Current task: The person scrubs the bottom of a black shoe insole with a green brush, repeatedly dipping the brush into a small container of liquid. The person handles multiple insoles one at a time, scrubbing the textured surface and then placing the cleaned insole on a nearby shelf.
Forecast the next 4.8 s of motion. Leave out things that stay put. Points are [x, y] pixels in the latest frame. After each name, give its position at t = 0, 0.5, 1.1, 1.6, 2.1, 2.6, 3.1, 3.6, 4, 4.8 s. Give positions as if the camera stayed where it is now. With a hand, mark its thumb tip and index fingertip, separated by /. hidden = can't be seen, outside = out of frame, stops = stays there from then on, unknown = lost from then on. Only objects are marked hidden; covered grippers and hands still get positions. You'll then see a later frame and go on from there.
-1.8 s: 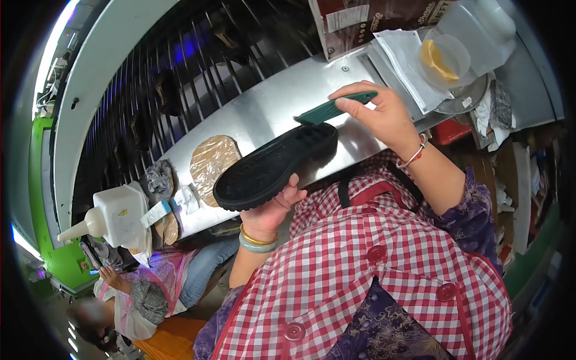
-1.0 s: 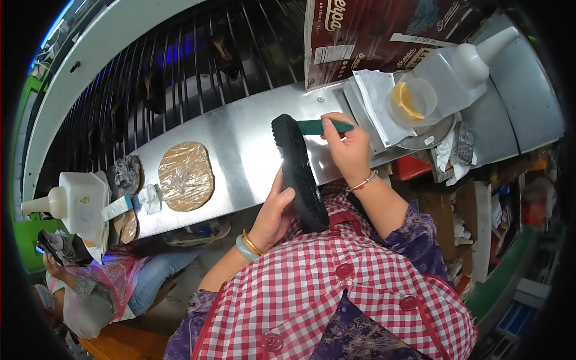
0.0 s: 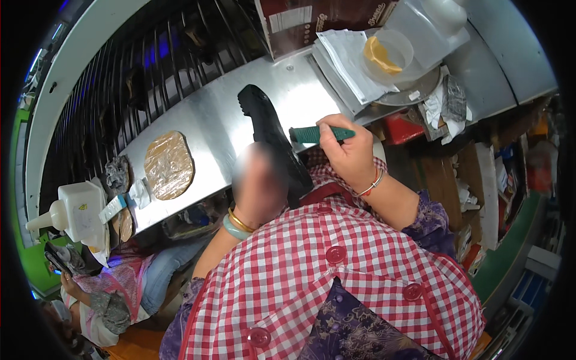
green brush: [320, 134] [370, 115] [395, 109] [408, 81] [395, 52] [396, 51] [356, 74] [304, 95] [289, 129] [251, 136]
black shoe sole: [274, 142] [256, 109] hidden hidden hidden hidden hidden hidden hidden hidden
black shoe sole: hidden hidden outside hidden [255, 113] [270, 113] [271, 114] [274, 113] [265, 99] [286, 155]
left hand: [262, 154]/[271, 135] [228, 144]/[258, 104] outside unknown
right hand: [323, 127]/[323, 126] [388, 117]/[380, 109] [417, 116]/[408, 108] [427, 86]/[421, 80] [400, 50]/[400, 47] [403, 47]/[401, 47] [384, 66]/[370, 67] [321, 84]/[310, 84] [302, 117]/[291, 115] [242, 124]/[249, 131]

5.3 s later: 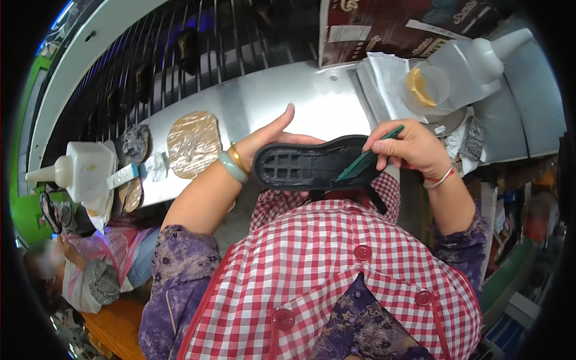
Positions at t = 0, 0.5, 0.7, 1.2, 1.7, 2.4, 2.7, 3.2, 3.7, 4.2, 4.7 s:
green brush: [367, 157] [447, 96] [441, 97] [401, 94] [370, 115] [316, 159] [276, 152] [273, 131] [319, 120] [347, 85] [327, 114]
black shoe sole: [320, 165] [302, 113] [308, 117] [322, 114] [326, 116] [315, 122] [296, 148] [269, 142] [269, 138] [279, 110] [293, 113]
left hand: [287, 102]/[325, 149] [248, 122]/[291, 125] [267, 132]/[302, 132] [273, 135]/[319, 134] [278, 135]/[321, 134] [256, 126]/[305, 135] [245, 128]/[281, 140] [232, 111]/[254, 134] [231, 102]/[250, 130] [239, 122]/[283, 106] [244, 145]/[297, 122]
right hand: [375, 145]/[370, 150] [457, 91]/[452, 91] [450, 92]/[444, 91] [422, 94]/[409, 85] [387, 112]/[373, 106] [330, 149]/[317, 146] [284, 138]/[275, 142] [271, 121]/[270, 128] [319, 110]/[317, 117] [377, 72]/[351, 70] [341, 107]/[325, 103]

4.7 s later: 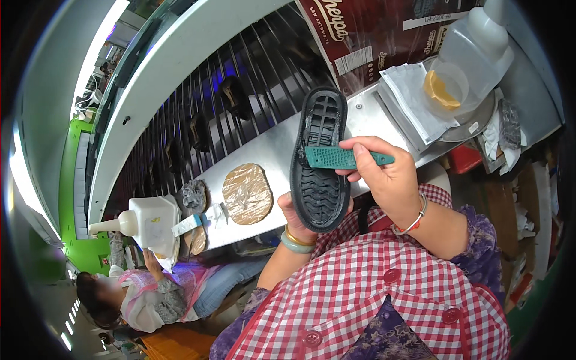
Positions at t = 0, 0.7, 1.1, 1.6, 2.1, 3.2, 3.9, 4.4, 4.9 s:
green brush: [346, 157] [348, 157] [365, 121] [359, 161] [376, 163] [326, 168] [371, 128] [366, 136] [377, 165]
black shoe sole: [321, 158] [320, 157] [312, 151] [299, 147] [271, 165] [313, 195] [330, 192] [349, 182] [347, 178]
left hand: [281, 197]/[329, 164] [283, 180]/[328, 158] [305, 187]/[316, 154] [320, 190]/[301, 152] [336, 207]/[301, 172] [275, 198]/[319, 187] [302, 210]/[335, 189] [348, 215]/[347, 181] [348, 208]/[344, 177]
right hand: [356, 149]/[342, 146] [355, 168]/[347, 154] [379, 120]/[368, 108] [366, 158]/[362, 154] [382, 157]/[377, 158] [338, 161]/[334, 154] [375, 123]/[375, 121] [369, 131]/[369, 130] [380, 162]/[381, 160]

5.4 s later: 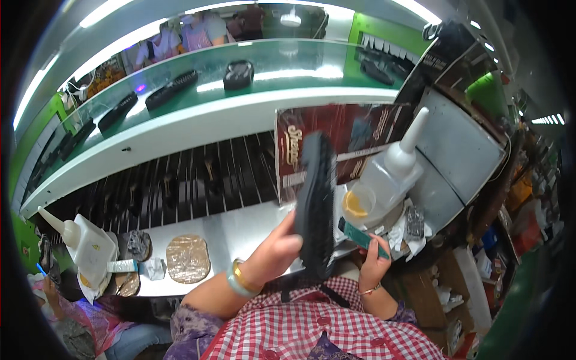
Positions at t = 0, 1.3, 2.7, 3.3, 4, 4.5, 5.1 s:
green brush: [363, 238] [375, 209] [324, 229] [302, 254] [287, 263] [286, 260] [364, 213]
black shoe sole: [316, 203] [340, 70] hidden hidden hidden hidden hidden
black shoe sole: [239, 75] [246, 202] [285, 240] [281, 234] [289, 267] [287, 273] [261, 224]
left hand: [301, 234]/[317, 198] [226, 257]/[214, 219] [246, 243]/[284, 242] [246, 239]/[281, 234] [259, 240]/[300, 253] [260, 234]/[297, 263] [235, 236]/[250, 226]
right hand: [374, 241]/[369, 236] [382, 207]/[381, 205] [341, 217]/[332, 218] [312, 248]/[305, 246] [286, 253]/[285, 258] [284, 253]/[286, 257] [379, 204]/[371, 206]

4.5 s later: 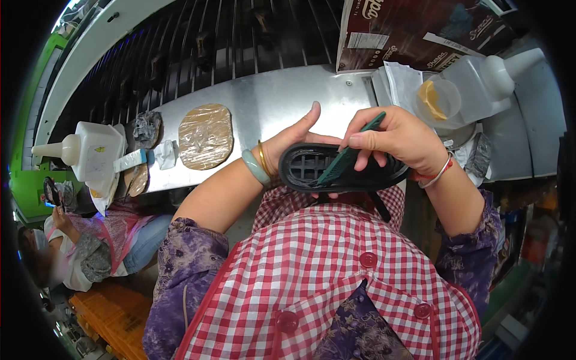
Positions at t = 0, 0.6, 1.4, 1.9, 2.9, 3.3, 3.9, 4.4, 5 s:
green brush: [349, 150] [458, 119] [456, 120] [388, 118] [311, 155] [282, 131] [324, 117] [328, 120] [348, 121]
black shoe sole: [343, 167] [312, 89] [324, 128] [340, 122] [327, 144] [291, 137] [293, 129] [315, 116] [284, 109]
left hand: [313, 103]/[355, 153] [274, 101]/[299, 90] [285, 138]/[319, 139] [294, 135]/[341, 140] [281, 124]/[316, 140] [264, 106]/[284, 132] [268, 92]/[279, 125] [267, 105]/[305, 115] [279, 147]/[282, 114]
right hand: [349, 139]/[349, 145] [479, 117]/[467, 114] [475, 121]/[465, 118] [409, 117]/[396, 107] [326, 140]/[316, 141] [291, 116]/[283, 121] [329, 107]/[324, 111] [342, 111]/[334, 106] [361, 119]/[356, 111]

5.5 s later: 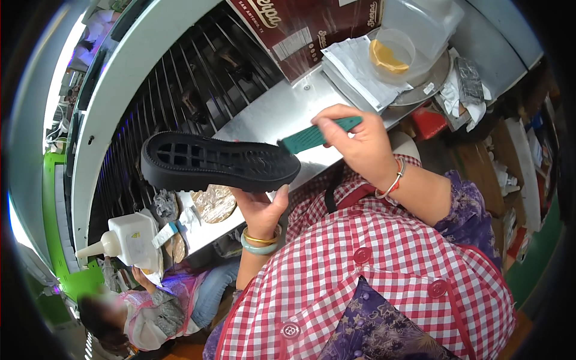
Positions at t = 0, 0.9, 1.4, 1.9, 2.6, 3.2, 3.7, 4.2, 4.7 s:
green brush: [318, 134] [272, 158] [277, 164] [320, 114] [317, 108] [323, 129] [341, 160] [421, 103] [416, 98]
black shoe sole: [220, 163] [290, 183] [284, 189] [275, 187] [310, 163] [310, 158] [301, 158] outside outside
black shoe sole: hidden hidden hidden hidden hidden hidden hidden [89, 13] outside
left hand: [287, 185]/[228, 155] [255, 194]/[293, 175] [249, 196]/[290, 180] [245, 202]/[278, 181] [308, 191]/[304, 160] [311, 185]/[303, 157] [301, 182]/[299, 157] outside outside
right hand: [323, 125]/[320, 126] [283, 150]/[275, 148] [282, 152]/[279, 149] [322, 112]/[320, 109] [322, 98]/[320, 98] [324, 122]/[325, 120] [342, 155]/[341, 154] [442, 106]/[433, 100] [443, 100]/[431, 95]

